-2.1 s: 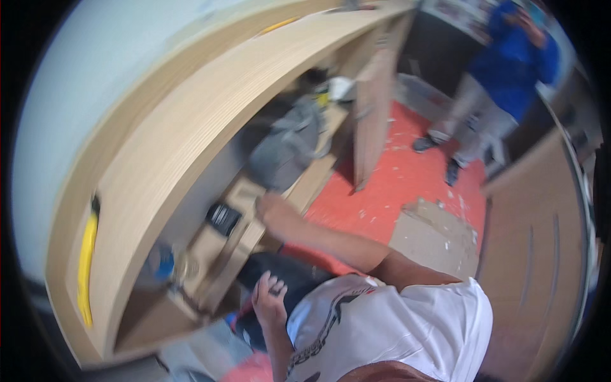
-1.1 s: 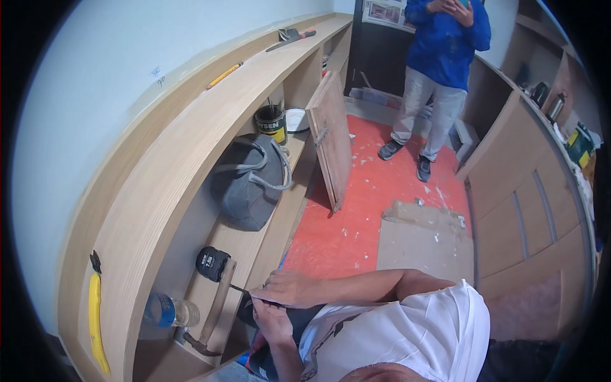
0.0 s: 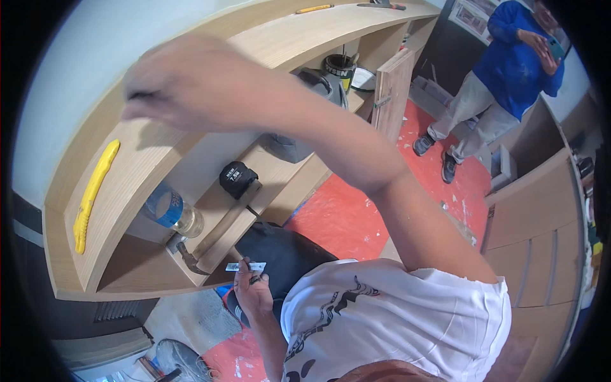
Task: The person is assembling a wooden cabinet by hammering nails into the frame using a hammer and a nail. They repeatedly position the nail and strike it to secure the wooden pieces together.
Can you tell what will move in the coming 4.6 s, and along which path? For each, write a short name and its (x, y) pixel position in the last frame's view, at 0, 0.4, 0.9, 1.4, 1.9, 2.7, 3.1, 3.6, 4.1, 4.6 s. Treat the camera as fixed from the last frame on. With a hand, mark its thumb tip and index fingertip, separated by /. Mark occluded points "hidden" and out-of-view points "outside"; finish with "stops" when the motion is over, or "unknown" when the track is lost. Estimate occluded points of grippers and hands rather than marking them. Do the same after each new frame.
snap-off metal knife blade: (245, 266) (260, 261) (251, 239) (241, 258) (239, 267) (241, 270) (246, 269) (249, 268) (254, 267) (248, 269)
small black blade slider: (138, 95) (313, 188) (285, 229) (281, 244) (268, 252) (264, 262) (269, 261) stops
black knife end cap: (255, 279) hidden hidden hidden hidden hidden hidden hidden hidden (265, 289)
left hand: (239, 267)/(244, 260) (268, 265)/(262, 253) (246, 240)/(251, 231) (235, 258)/(241, 249) (236, 267)/(239, 259) (241, 267)/(246, 262) (245, 266)/(249, 262) (252, 266)/(252, 264) (254, 265)/(256, 262) (241, 282)/(248, 276)
right hand: (139, 120)/(141, 102) (298, 190)/(293, 196) (291, 228)/(288, 221) (280, 251)/(272, 239) (273, 255)/(268, 248) (270, 264)/(264, 254) (273, 262)/(268, 254) (275, 264)/(270, 259) (276, 263)/(270, 258) (273, 259)/(271, 258)

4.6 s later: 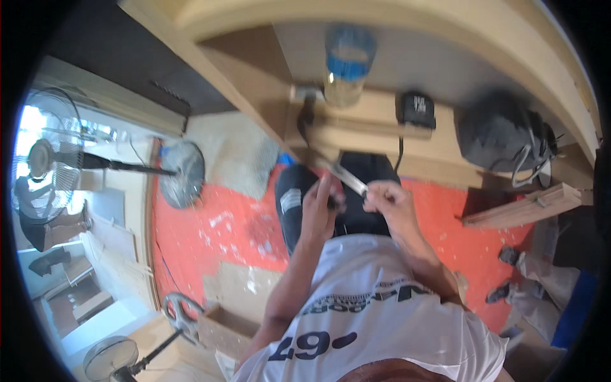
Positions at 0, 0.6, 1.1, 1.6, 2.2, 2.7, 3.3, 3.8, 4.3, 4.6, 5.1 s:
yellow utility knife handle: outside outside outside (270, 132) (253, 201) (241, 206) (248, 207) (257, 211) (288, 203) (290, 202) (296, 197)
snap-off metal knife blade: (344, 176) (332, 195) (357, 189) (353, 185) (314, 199) (297, 213) (294, 212) (299, 218) (295, 206) (296, 203) hidden
small black blade slider: (366, 194) (351, 205) (373, 199) (375, 195) (336, 206) (319, 216) (314, 215) (318, 221) (315, 211) (319, 207) (314, 200)
black knife end cap: (332, 202) (374, 99) outside hidden hidden hidden hidden hidden hidden hidden hidden
left hand: (326, 178)/(335, 180) outside outside outside (225, 201)/(240, 189) (212, 205)/(232, 185) (221, 205)/(242, 188) (228, 210)/(252, 192) (259, 199)/(285, 185) (262, 201)/(287, 187) (270, 197)/(296, 189)
right hand: (370, 193)/(368, 190) (357, 204)/(352, 200) (374, 201)/(371, 198) (376, 200)/(374, 194) (339, 208)/(337, 203) (322, 216)/(320, 213) (317, 215)/(317, 212) (320, 219)/(320, 217) (318, 209)/(318, 206) (323, 202)/(324, 203) (322, 207)/(324, 206)

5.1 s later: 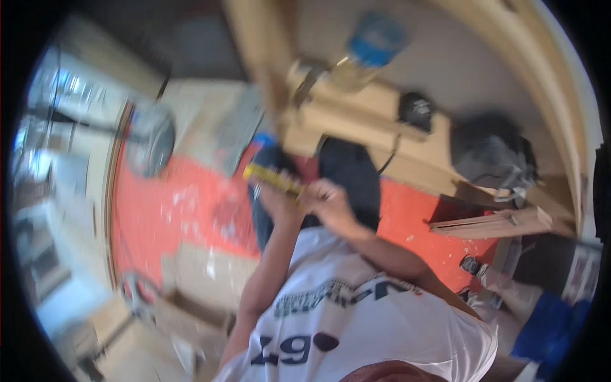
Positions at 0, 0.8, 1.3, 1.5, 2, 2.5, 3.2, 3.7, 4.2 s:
yellow utility knife handle: (275, 180) (281, 166) (266, 163) (272, 161) (276, 175) (283, 172) stops
small black blade slider: (298, 185) (293, 171) (282, 167) (290, 167) (292, 179) (301, 177) stops
black knife end cap: hidden hidden (431, 192) (344, 176) (327, 182) (325, 184) (326, 181) (325, 181) (337, 183)
left hand: (248, 177)/(276, 172) (244, 154)/(272, 149) (228, 146)/(260, 141) (231, 149)/(264, 143) (245, 161)/(273, 158) (255, 157)/(281, 155) (250, 166)/(279, 161) stops

